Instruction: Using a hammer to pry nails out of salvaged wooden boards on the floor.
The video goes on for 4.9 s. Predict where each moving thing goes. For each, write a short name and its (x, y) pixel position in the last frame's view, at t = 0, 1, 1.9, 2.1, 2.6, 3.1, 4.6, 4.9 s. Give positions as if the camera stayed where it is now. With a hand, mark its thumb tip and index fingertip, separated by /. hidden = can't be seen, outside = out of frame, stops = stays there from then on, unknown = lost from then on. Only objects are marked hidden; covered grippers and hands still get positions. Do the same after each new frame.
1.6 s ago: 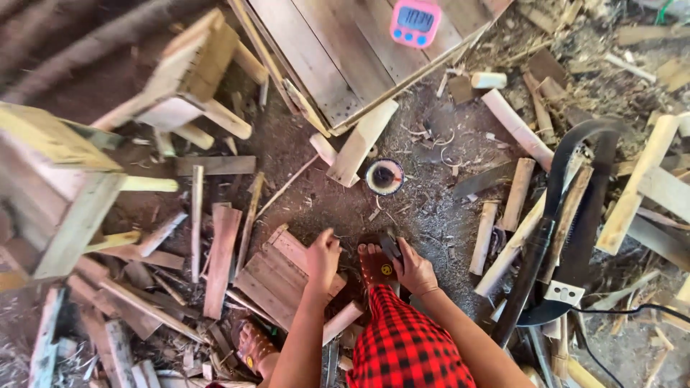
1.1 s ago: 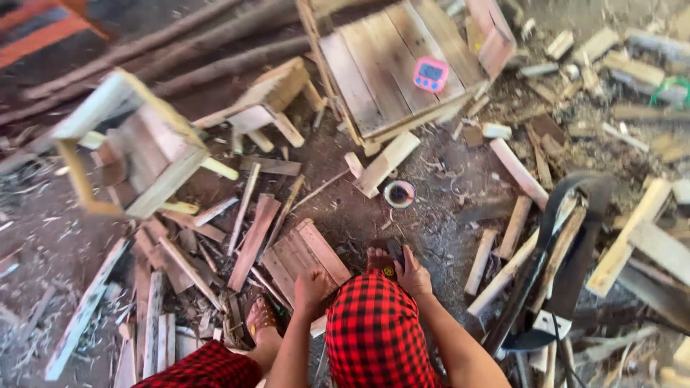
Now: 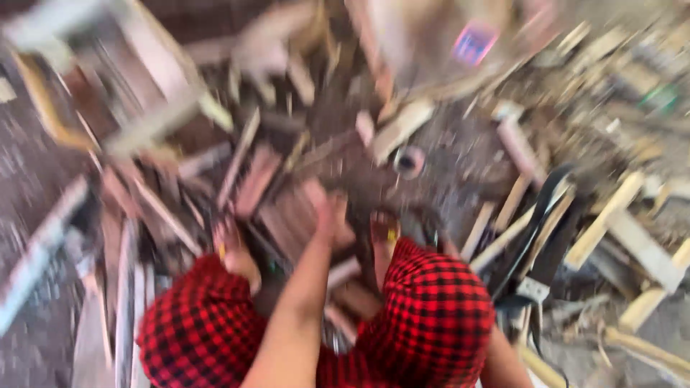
dark claw hammer: (433, 226) (432, 162) (433, 153) (432, 153) hidden hidden (439, 145) (442, 147)
left hand: (326, 197)/(342, 202) (386, 137)/(380, 135) (389, 131)/(384, 132) (389, 130)/(384, 131) (391, 128)/(385, 130) (388, 125)/(381, 125) (394, 134)/(393, 134) (393, 136)/(391, 132)
right hand: (423, 249)/(438, 228) (418, 180)/(432, 165) (426, 173)/(438, 153) (424, 174)/(438, 152) unknown

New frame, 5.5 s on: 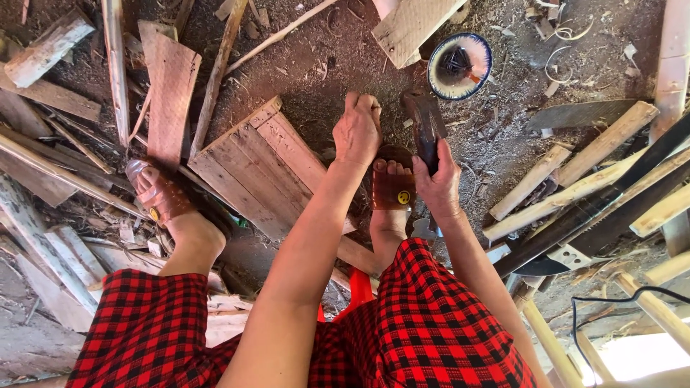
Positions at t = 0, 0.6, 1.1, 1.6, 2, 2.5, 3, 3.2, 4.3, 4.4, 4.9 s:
left hand: (377, 110)/(375, 112) (378, 115)/(366, 111) (377, 110)/(369, 110) (374, 102)/(373, 96) (371, 100)/(376, 103) (382, 106)/(378, 107) (382, 110)/(381, 113) (383, 113)/(383, 114) (380, 116)/(375, 114) (378, 114)/(373, 113) (370, 99)/(366, 96)
right hand: (414, 157)/(429, 137) (408, 157)/(420, 147) (409, 158)/(423, 148) (412, 158)/(427, 138) (416, 160)/(430, 140) (417, 159)/(431, 139) (413, 161)/(428, 142) (413, 160)/(428, 142) (410, 161)/(422, 150) stops

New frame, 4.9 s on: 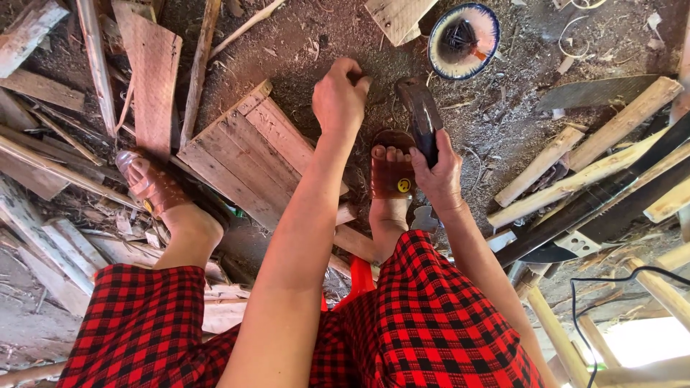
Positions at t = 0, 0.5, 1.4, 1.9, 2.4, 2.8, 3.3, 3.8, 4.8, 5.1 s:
dark claw hammer: (423, 117) (422, 116) (415, 108) (415, 106) (420, 105) (414, 107) (425, 110) (423, 109) (418, 113) (414, 114)
small bent nail: (375, 102) (375, 102) (362, 79) hidden hidden hidden hidden (367, 82) hidden hidden
left hand: (367, 80)/(362, 77) (367, 71)/(368, 83) (371, 78)/(364, 82) (369, 77)/(368, 85) (364, 78)/(368, 86) (366, 82)/(367, 82) (370, 82)/(369, 79) (378, 79)/(384, 76) (368, 84)/(374, 96) (372, 93)/(372, 94)
right hand: (414, 150)/(426, 137) (413, 149)/(425, 135) (408, 143)/(419, 121) (409, 142)/(419, 125) (412, 140)/(423, 115) (408, 141)/(418, 126) (416, 143)/(427, 128) (414, 144)/(424, 125) (407, 145)/(421, 132) (409, 149)/(420, 134)

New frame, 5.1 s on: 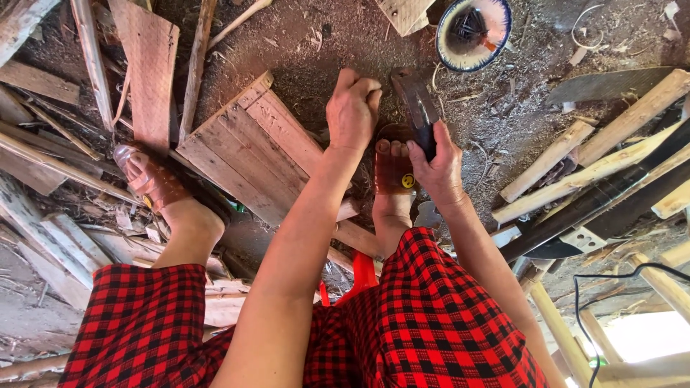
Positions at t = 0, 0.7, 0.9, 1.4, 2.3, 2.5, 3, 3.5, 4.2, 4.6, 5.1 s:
dark claw hammer: (418, 110) (421, 110) (421, 111) (422, 109) (406, 101) (400, 98) (398, 99) (402, 94) (408, 94) (402, 95) (402, 99)
left hand: (375, 87)/(375, 89) (373, 84)/(367, 81) (370, 82)/(368, 77) (370, 73)/(367, 74) (363, 73)/(362, 75) (362, 71)/(364, 78) (362, 72)/(365, 79) (359, 78)/(363, 78) stops
right hand: (412, 145)/(425, 130) (414, 147)/(426, 127) (413, 147)/(426, 133) (412, 145)/(425, 127) (404, 135)/(419, 102) (403, 126)/(415, 94) (403, 128)/(417, 94) (404, 125)/(418, 93) (404, 125)/(418, 95) stops

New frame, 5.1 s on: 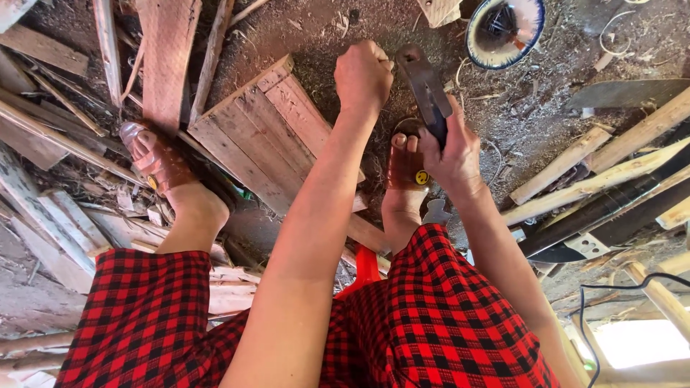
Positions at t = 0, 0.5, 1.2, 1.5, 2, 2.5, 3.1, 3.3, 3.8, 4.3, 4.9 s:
dark claw hammer: (428, 93) (423, 90) (440, 85) (427, 89) (427, 87) (436, 96) (463, 109) (461, 112) (467, 115) (467, 110) (461, 105)
left hand: (383, 64)/(383, 63) (382, 64)/(385, 67) (384, 63)/(382, 63) (381, 65)/(379, 65) (381, 65)/(380, 67) (381, 64)/(381, 63) (384, 63)/(381, 67) (387, 65)/(385, 66) (401, 69)/(396, 69) (389, 53)/(391, 52) (394, 50)/(391, 59)
right hand: (428, 122)/(441, 92) (432, 122)/(443, 90) (434, 118)/(454, 82) (426, 119)/(446, 85) (431, 117)/(447, 87) (433, 127)/(448, 95) (443, 144)/(463, 111) (442, 145)/(457, 123) (441, 147)/(470, 116) (447, 144)/(473, 116) (444, 141)/(468, 115)

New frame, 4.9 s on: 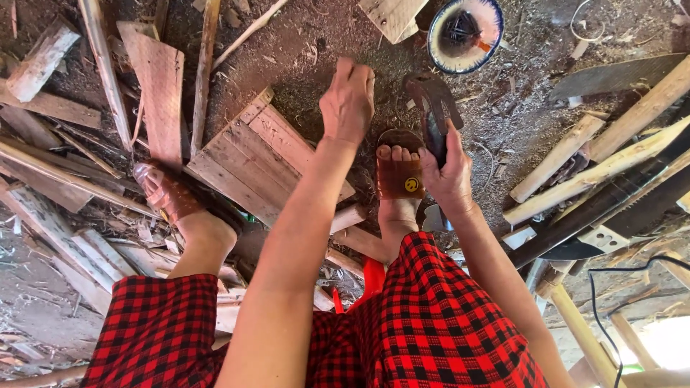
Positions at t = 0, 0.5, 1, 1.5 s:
dark claw hammer: (434, 112) (421, 103) (402, 108) (398, 99)
right hand: (424, 149)/(443, 121) (411, 137)/(424, 113) (410, 139)/(423, 107) (407, 132)/(420, 98)

